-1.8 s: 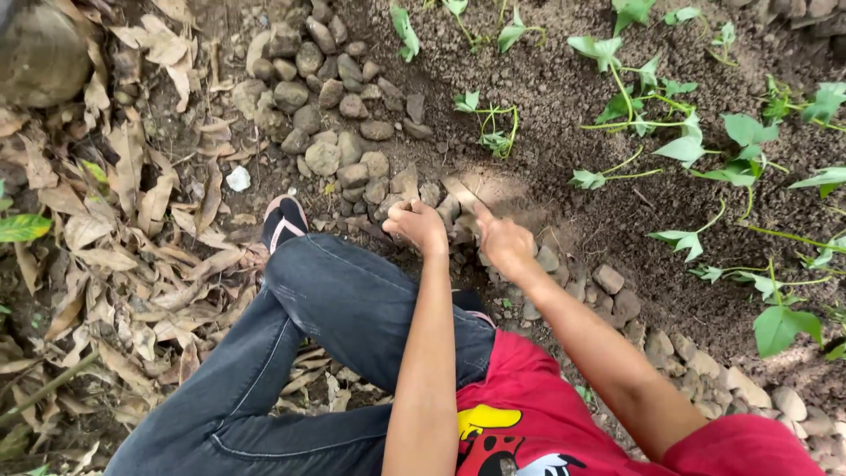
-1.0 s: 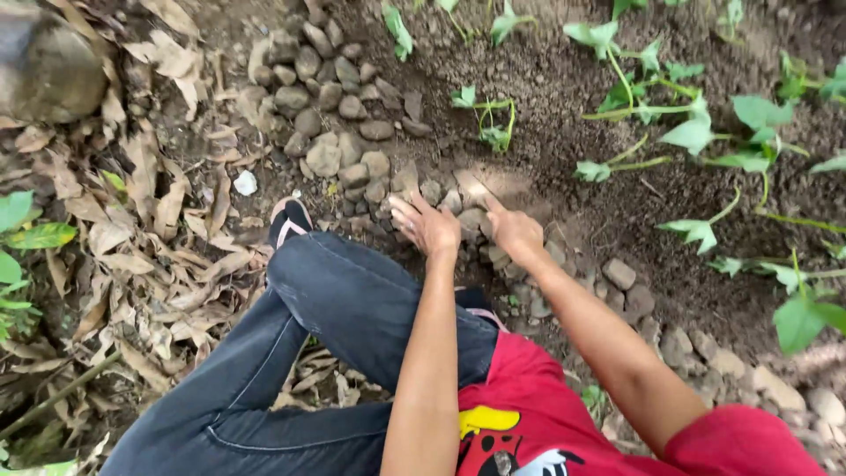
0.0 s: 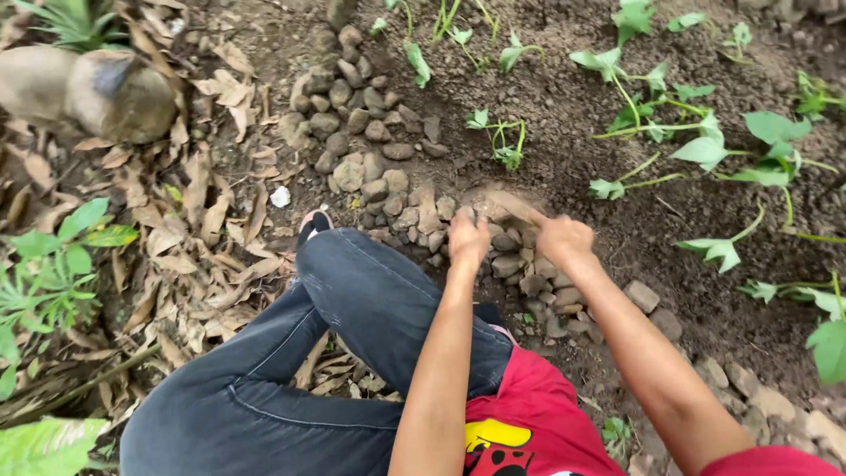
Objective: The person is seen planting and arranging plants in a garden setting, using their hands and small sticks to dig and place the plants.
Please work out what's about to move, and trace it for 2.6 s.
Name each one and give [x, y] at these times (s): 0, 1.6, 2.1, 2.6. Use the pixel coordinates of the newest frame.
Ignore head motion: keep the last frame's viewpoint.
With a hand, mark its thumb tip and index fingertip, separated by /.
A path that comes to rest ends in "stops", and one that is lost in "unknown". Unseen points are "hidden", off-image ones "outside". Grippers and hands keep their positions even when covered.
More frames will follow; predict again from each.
flat wooden stick: [513, 206] [493, 182] [501, 185] hidden
left hand: [482, 216]/[461, 204] outside outside outside
right hand: [538, 226]/[529, 208] [512, 198]/[510, 188] [509, 201]/[510, 195] [447, 205]/[456, 209]

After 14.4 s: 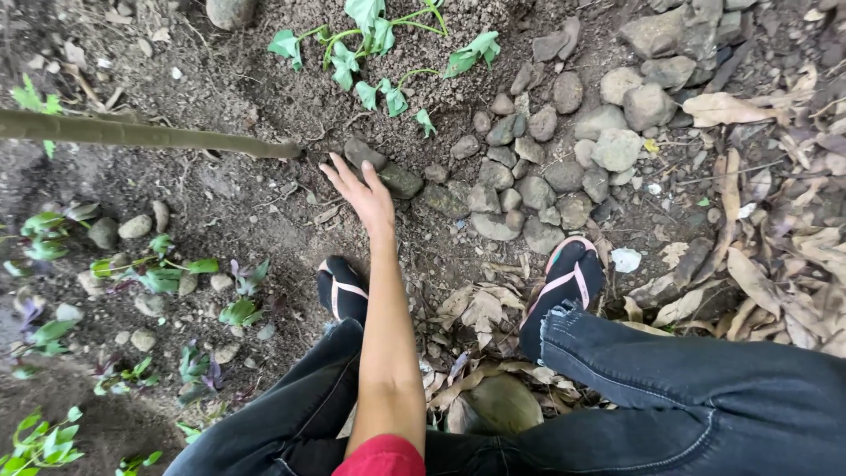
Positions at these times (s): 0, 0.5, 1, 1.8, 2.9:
flat wooden stick: hidden [591, 83] [406, 230] [384, 239] [384, 239]
pale angular stone: [484, 198] [484, 198] [484, 198] [435, 188] [423, 167]
left hand: [367, 162]/[330, 152] [378, 164]/[334, 161] [375, 194]/[367, 190] [390, 202]/[382, 192] [401, 194]/[394, 189]

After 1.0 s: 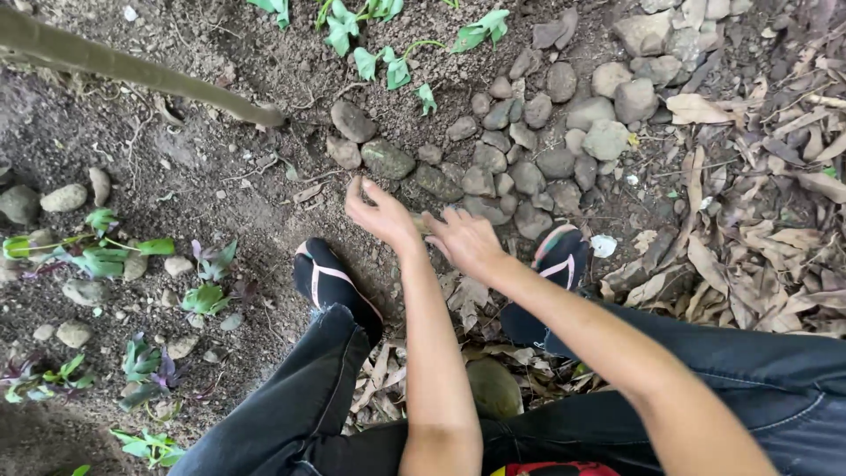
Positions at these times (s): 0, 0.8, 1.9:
pale angular stone: [477, 181] [432, 181] [416, 159]
left hand: [365, 185]/[354, 181] [380, 194]/[370, 183] [393, 187]/[383, 181]
right hand: [434, 241]/[426, 216] [426, 198]/[434, 164] [450, 174]/[463, 155]

